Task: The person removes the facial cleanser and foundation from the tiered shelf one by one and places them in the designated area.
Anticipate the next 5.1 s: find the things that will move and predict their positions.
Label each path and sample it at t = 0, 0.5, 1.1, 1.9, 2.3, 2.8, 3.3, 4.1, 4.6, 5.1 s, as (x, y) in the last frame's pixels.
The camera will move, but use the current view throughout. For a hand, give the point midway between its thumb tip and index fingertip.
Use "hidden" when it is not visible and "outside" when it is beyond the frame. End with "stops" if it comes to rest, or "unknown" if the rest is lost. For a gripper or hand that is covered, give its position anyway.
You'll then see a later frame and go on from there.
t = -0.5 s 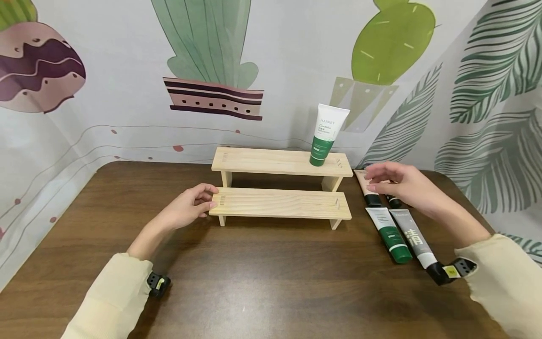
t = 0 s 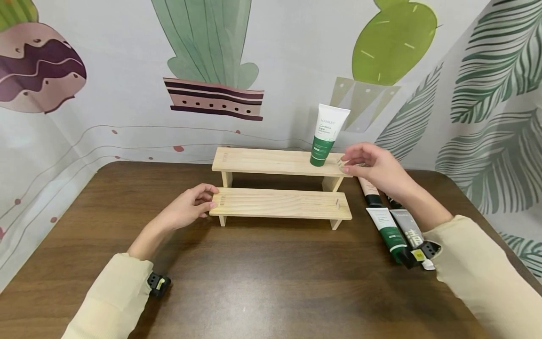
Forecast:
white and green facial cleanser tube: (327, 134) (327, 134) (326, 135) (335, 141) (347, 144) (363, 150) (375, 167) (426, 200) (443, 217) (443, 229)
right hand: (344, 161) (330, 151) (325, 148) (333, 156) (346, 161) (364, 167) (379, 183) (435, 216) (450, 232) (454, 243)

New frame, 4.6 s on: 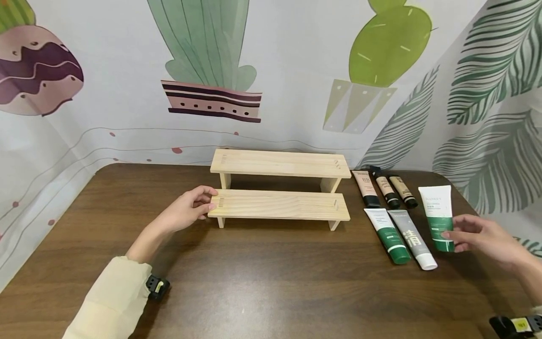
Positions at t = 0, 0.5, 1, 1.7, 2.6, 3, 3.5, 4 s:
white and green facial cleanser tube: (440, 218) (440, 229) (435, 234) stops
right hand: (447, 232) (451, 243) (450, 246) (453, 241) (443, 238) (453, 238) (450, 214) unknown

